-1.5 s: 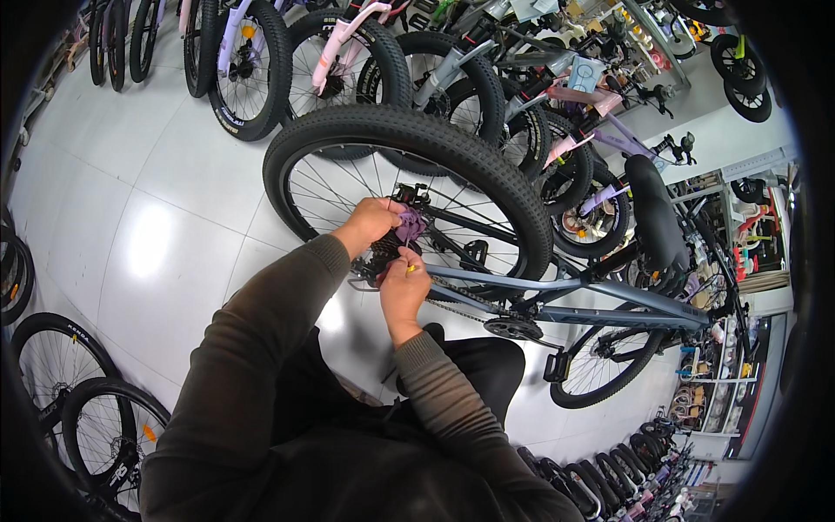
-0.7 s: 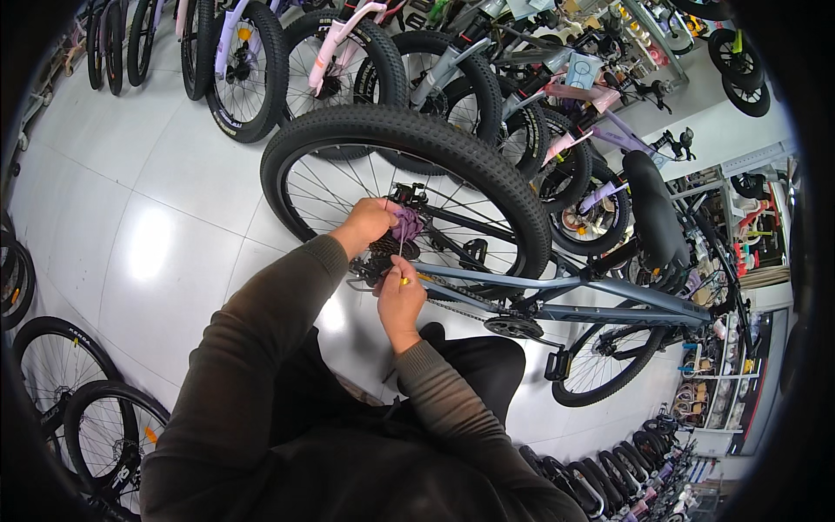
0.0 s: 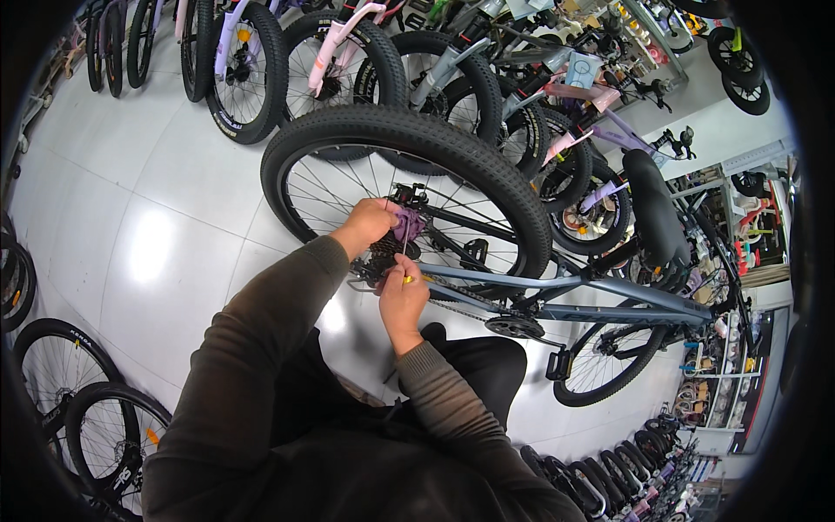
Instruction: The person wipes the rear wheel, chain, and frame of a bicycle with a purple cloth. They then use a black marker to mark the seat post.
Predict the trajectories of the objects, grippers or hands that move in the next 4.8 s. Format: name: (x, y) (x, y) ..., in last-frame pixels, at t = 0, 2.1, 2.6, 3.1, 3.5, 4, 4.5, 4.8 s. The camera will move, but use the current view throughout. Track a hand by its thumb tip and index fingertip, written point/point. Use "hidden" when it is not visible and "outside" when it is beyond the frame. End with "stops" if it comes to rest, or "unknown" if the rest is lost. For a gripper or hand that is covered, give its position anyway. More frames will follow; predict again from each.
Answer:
purple cloth: (408, 224) (400, 200) (395, 202) (396, 204) (391, 213) (398, 221) (366, 210) (377, 295)
yellow-handled metal tool: (404, 257) (400, 239) (400, 238) (399, 238) (411, 268) (403, 262) (409, 266) (404, 233)
left hand: (396, 220)/(400, 215) (389, 218)/(391, 203) (392, 219)/(390, 206) (393, 223)/(384, 225) (378, 244)/(368, 251) (393, 227)/(384, 238) (302, 168)/(302, 195) (368, 243)/(366, 252)
right hand: (398, 266)/(395, 256) (389, 248)/(389, 242) (374, 239)/(376, 242) (388, 238)/(381, 238) (396, 259)/(383, 256) (396, 258)/(390, 251) (386, 282)/(394, 266) (380, 287)/(388, 263)

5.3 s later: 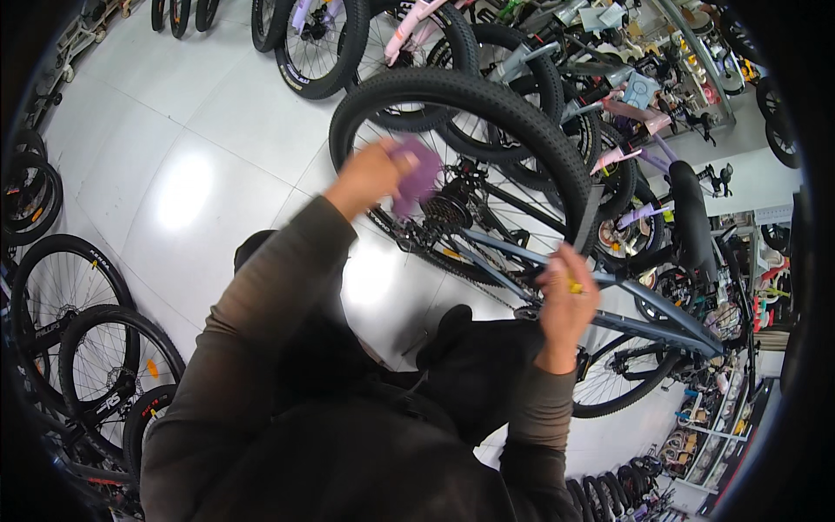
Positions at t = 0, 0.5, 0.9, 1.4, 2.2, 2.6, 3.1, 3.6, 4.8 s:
purple cloth: (414, 175) (364, 118) (348, 126) (355, 135) (392, 102) (460, 101) (410, 96) (434, 106) (390, 102)
yellow-handled metal tool: (582, 241) (719, 262) (735, 223) (735, 222) (730, 226) (730, 224) (728, 222) (729, 229) (719, 245)
left hand: (412, 157)/(409, 157) (355, 113)/(364, 111) (339, 122)/(339, 123) (348, 125)/(360, 120) (388, 96)/(388, 92) (450, 101)/(445, 93) (402, 91)/(408, 85) (422, 100)/(424, 97) (382, 95)/(387, 91)
right hand: (556, 261)/(558, 246) (718, 243)/(717, 229) (724, 224)/(718, 215) (724, 225)/(719, 215) (720, 228)/(715, 218) stops

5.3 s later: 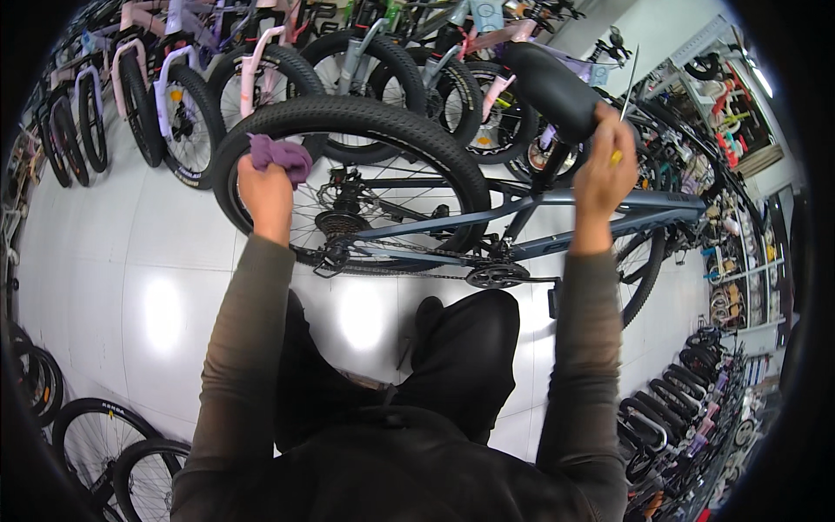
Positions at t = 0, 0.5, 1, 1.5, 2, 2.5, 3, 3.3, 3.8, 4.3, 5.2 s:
purple cloth: (283, 155) (396, 269) (443, 283) (522, 243) (516, 251) (518, 252) (557, 240) (532, 245) (534, 270) (523, 258) (535, 243)
yellow-handled metal tool: (622, 117) (409, 244) (454, 294) (372, 212) (436, 197) (447, 204) (424, 211) (490, 251) (491, 248) (485, 237) (479, 241)
left hand: (284, 154)/(280, 149) (403, 243)/(416, 252) (435, 246)/(447, 249) (392, 181)/(401, 194) (442, 209)/(430, 208) (449, 209)/(439, 210) (477, 232)/(473, 229) (494, 258)/(488, 259) (508, 269)/(505, 262) (494, 250)/(491, 242) (489, 258)/(482, 251)
right hand: (602, 127)/(595, 114) (403, 288)/(407, 251) (452, 301)/(460, 281) (522, 249)/(530, 240) (520, 255)/(527, 247) (525, 246)/(520, 240) (566, 235)/(569, 241) (553, 236)/(556, 234) (561, 242)/(550, 247) (543, 239)/(548, 240) (566, 228)/(560, 233)

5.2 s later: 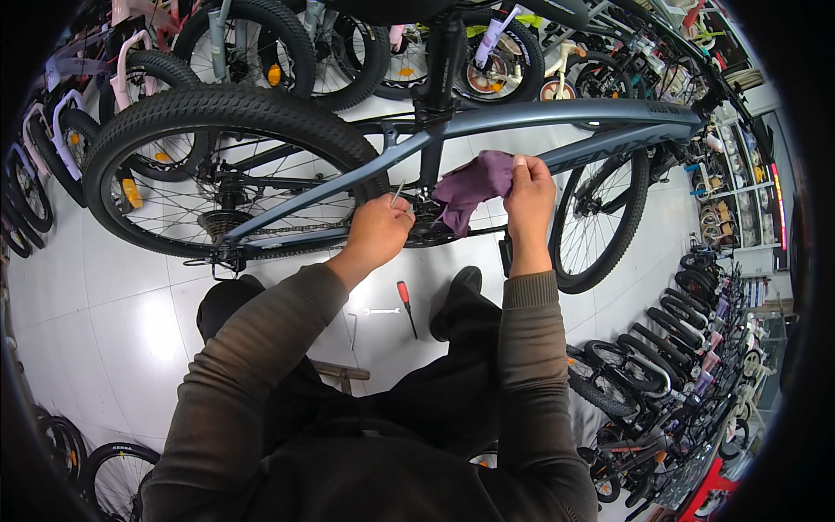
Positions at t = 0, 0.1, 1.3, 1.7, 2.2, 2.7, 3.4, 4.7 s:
purple cloth: (472, 187) (470, 194) (434, 223) (445, 214) (444, 217) (442, 220) (445, 220) (472, 198)
yellow-handled metal tool: (395, 197) (396, 198) (403, 199) (391, 200) (400, 209) (402, 205) (404, 206) (336, 229)
left hand: (411, 217)/(404, 208) (412, 218)/(404, 209) (430, 218)/(430, 222) (406, 212)/(403, 204) (412, 216)/(415, 204) (414, 217)/(414, 207) (415, 219)/(413, 218) (381, 226)/(380, 220)
right hand: (510, 161)/(504, 168) (514, 165)/(507, 175) (445, 219)/(446, 208) (452, 198)/(458, 196) (433, 208)/(430, 209) (454, 214)/(445, 201) (456, 227)/(466, 216) (563, 165)/(554, 163)

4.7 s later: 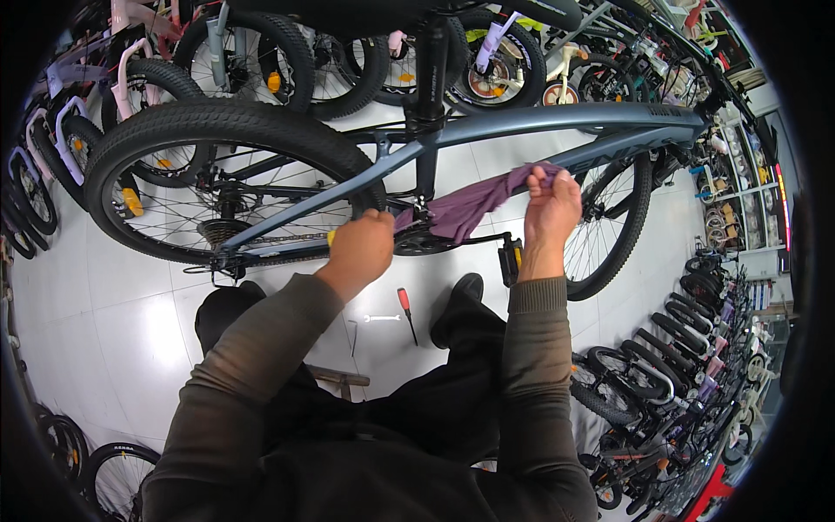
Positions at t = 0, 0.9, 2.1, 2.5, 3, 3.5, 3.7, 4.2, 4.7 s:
purple cloth: (470, 206) (430, 216) (467, 203) (396, 237) (514, 197) (456, 266) (425, 259) (470, 215) (451, 212)
yellow-handled metal tool: (334, 238) (315, 245) (336, 241) (336, 273) (404, 288) (404, 251) (404, 232) (374, 217) (381, 219)
left hand: (379, 234)/(378, 228) (360, 255)/(360, 254) (378, 252)/(381, 247) (362, 310)/(362, 309) (375, 301)/(373, 300) (449, 289)/(453, 293) (435, 249)/(440, 261) (394, 237)/(398, 227) (397, 240)/(397, 231)
right hand: (563, 171)/(554, 169) (474, 194)/(474, 203) (558, 180)/(552, 182) (457, 210)/(459, 218) (622, 192)/(608, 193) (518, 204)/(511, 210) (436, 277)/(433, 231) (463, 223)/(472, 217) (449, 216)/(454, 210)

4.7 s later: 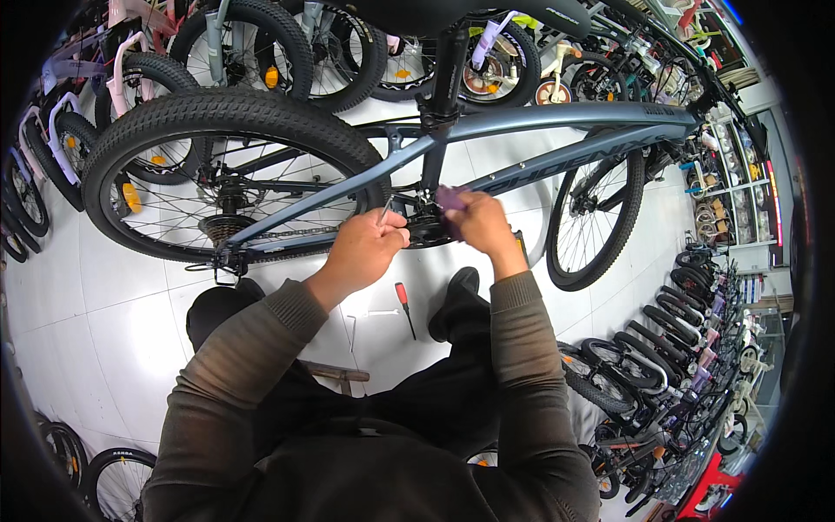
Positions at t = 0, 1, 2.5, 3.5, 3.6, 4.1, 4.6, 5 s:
purple cloth: (451, 206) (481, 224) (489, 243) (395, 194) (394, 201) (397, 209) stops
yellow-handled metal tool: (385, 213) (375, 210) (402, 232) (395, 302) (331, 278) (369, 250) (435, 227) (408, 192)
left hand: (402, 234)/(401, 225) (395, 232)/(395, 223) (401, 248)/(393, 239) (382, 313)/(374, 306) (374, 307)/(370, 301) (379, 218)/(388, 233) (420, 251)/(423, 262) (427, 272)/(424, 280)
right hand: (450, 210)/(454, 204) (492, 211)/(491, 214) (494, 232)/(492, 232) (416, 212)/(407, 191) (414, 223)/(411, 202) (377, 295)/(380, 262) (437, 232)/(442, 229) (411, 206)/(417, 207)

